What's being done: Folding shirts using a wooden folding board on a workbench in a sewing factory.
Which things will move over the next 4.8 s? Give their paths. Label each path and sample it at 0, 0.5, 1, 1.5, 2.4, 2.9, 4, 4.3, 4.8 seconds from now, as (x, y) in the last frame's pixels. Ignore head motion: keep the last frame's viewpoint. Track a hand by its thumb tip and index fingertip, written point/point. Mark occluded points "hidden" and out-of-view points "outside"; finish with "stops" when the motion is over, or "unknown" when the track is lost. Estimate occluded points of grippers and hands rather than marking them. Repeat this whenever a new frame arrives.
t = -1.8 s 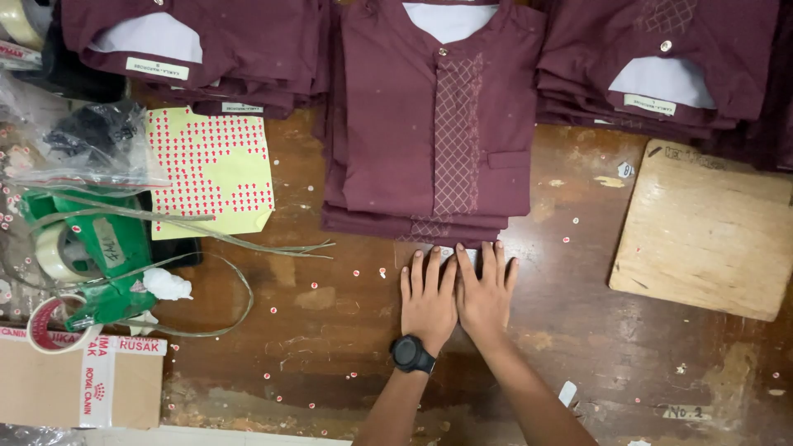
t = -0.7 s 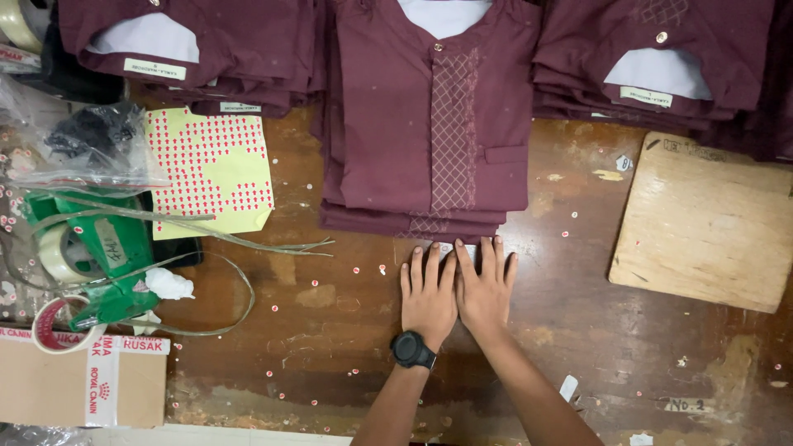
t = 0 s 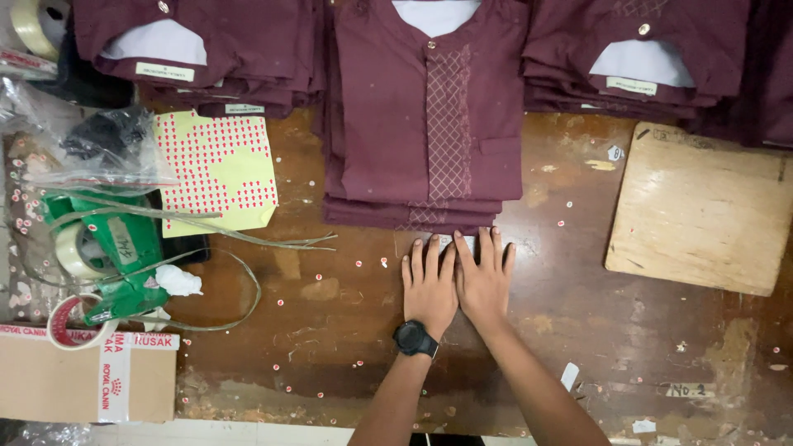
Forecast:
left hand: (452, 269)/(456, 242) (458, 287)/(462, 263) outside outside outside outside outside outside outside
right hand: (461, 259)/(456, 233) (462, 266)/(456, 246) outside outside outside outside outside outside outside

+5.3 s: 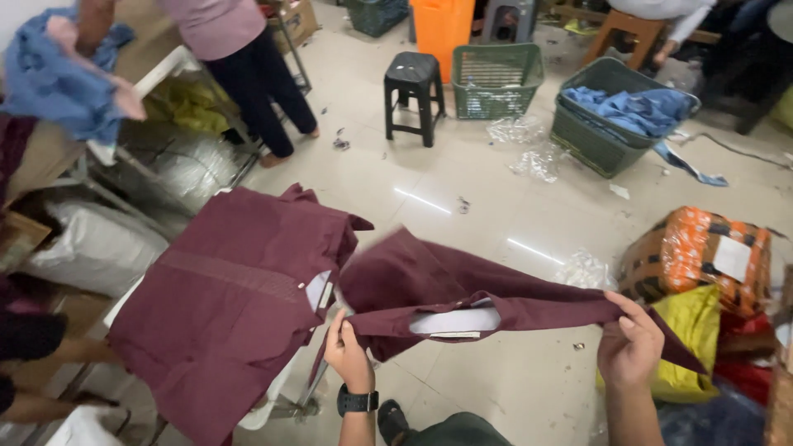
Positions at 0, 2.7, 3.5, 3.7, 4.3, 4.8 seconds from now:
maroon short-sleeved shirt: (465, 297) outside outside outside stops
left hand: (345, 324)/(343, 311) outside outside outside outside outside

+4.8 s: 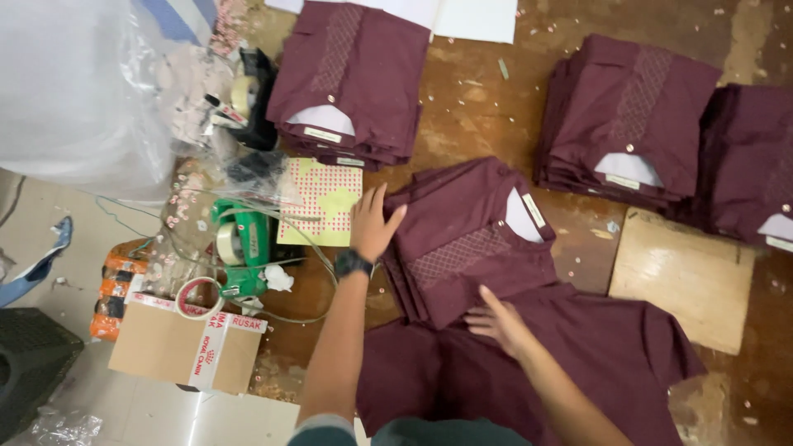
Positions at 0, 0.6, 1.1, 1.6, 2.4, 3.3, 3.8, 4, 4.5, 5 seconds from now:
stack of folded maroon shirts: (468, 242) (469, 238) (463, 239) (475, 236) (480, 204) (482, 101) stops
maroon short-sleeved shirt: (527, 378) (527, 378) (527, 378) (527, 378) (527, 378) (527, 378) (542, 355) (533, 376) (542, 385) (546, 374)
left hand: (405, 207)/(385, 183) (406, 289)/(381, 277) (413, 284)/(381, 269) (419, 251)/(400, 234) (434, 204)/(425, 186) (480, 155)/(476, 140) (439, 298)/(437, 282) (437, 372)/(436, 352) (426, 352)/(423, 332) (468, 293)/(463, 273)
right hand: (483, 284)/(482, 299) (552, 214)/(549, 226) (521, 220)/(521, 230) (529, 227)/(518, 239) (489, 253)/(482, 247) (457, 150)/(456, 157) (557, 302)/(567, 290) (548, 364)/(569, 338) (552, 359)/(576, 339) (660, 341)/(667, 310)

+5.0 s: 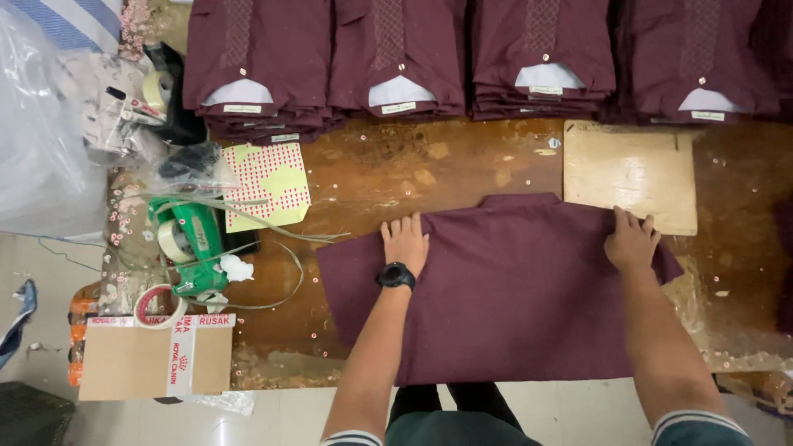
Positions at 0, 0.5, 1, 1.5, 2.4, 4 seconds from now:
maroon short-sleeved shirt: (514, 291) (559, 370) outside outside (510, 259) (524, 255)
left hand: (427, 238)/(417, 220) (437, 359)/(429, 348) outside outside (404, 246)/(398, 224) (429, 316)/(422, 301)
right hand: (619, 240)/(619, 210) (709, 338)/(699, 331) outside outside (582, 256)/(601, 237) unknown

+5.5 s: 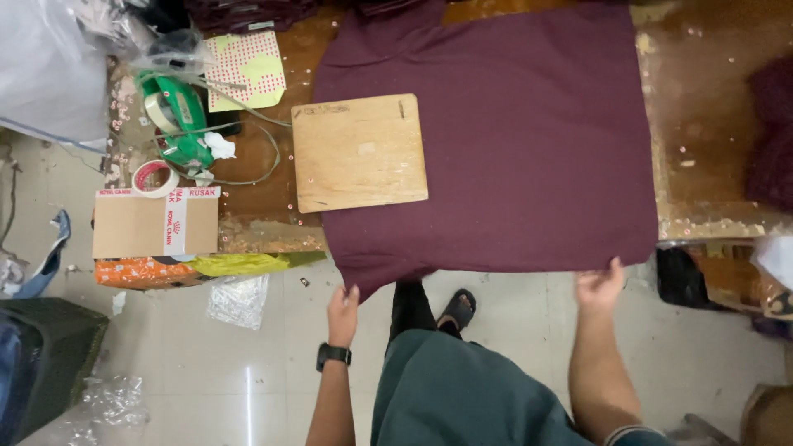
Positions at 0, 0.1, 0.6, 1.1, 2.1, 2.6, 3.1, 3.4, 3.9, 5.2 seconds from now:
maroon short-sleeved shirt: (489, 146) (490, 151) (494, 102) (470, 84) (477, 67) (482, 112) (479, 125) (483, 134) (473, 142) (411, 135)
left hand: (357, 285)/(355, 281) (350, 251)/(338, 245) (379, 137)/(365, 119) (380, 75)/(375, 65) (362, 34)/(347, 24) (360, 132)/(350, 138) (421, 90)/(412, 74) (437, 124)/(427, 107) (633, 181)/(636, 151) (498, 161)/(485, 159)
right hand: (613, 254)/(609, 248) (639, 236)/(644, 234) (556, 150)/(568, 131) (594, 41)/(600, 28) outside (620, 108)/(618, 98) (501, 99)/(497, 75) (615, 75)/(635, 67) (635, 72)/(638, 64) (488, 110)/(487, 107)

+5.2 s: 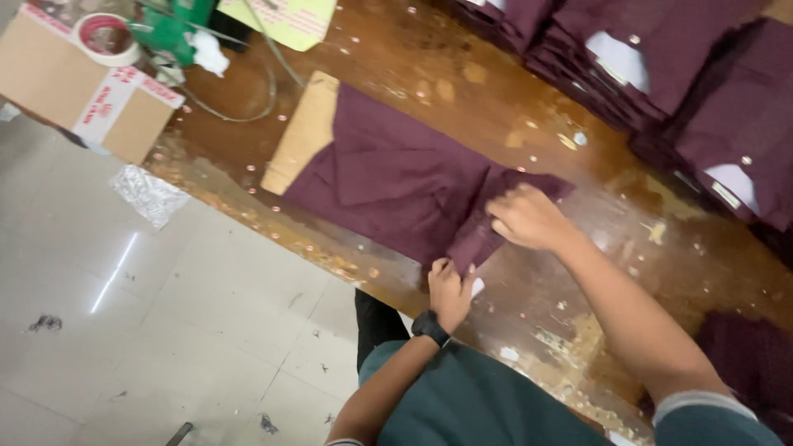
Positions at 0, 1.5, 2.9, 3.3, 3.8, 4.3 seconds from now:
maroon short-sleeved shirt: (409, 186) (364, 196) (363, 187) (383, 182) (567, 134) outside
wooden folding board: (301, 134) (425, 246) (570, 244) stops
left hand: (471, 271)/(461, 258) (353, 283)/(349, 270) (340, 256)/(333, 259) (322, 205)/(314, 183) (498, 122)/(527, 94) (584, 11)/outside
right hand: (492, 225)/(493, 219) (459, 230)/(458, 223) (430, 169)/(442, 155) (428, 195)/(433, 189) (597, 155)/(602, 156) (710, 63)/(742, 55)

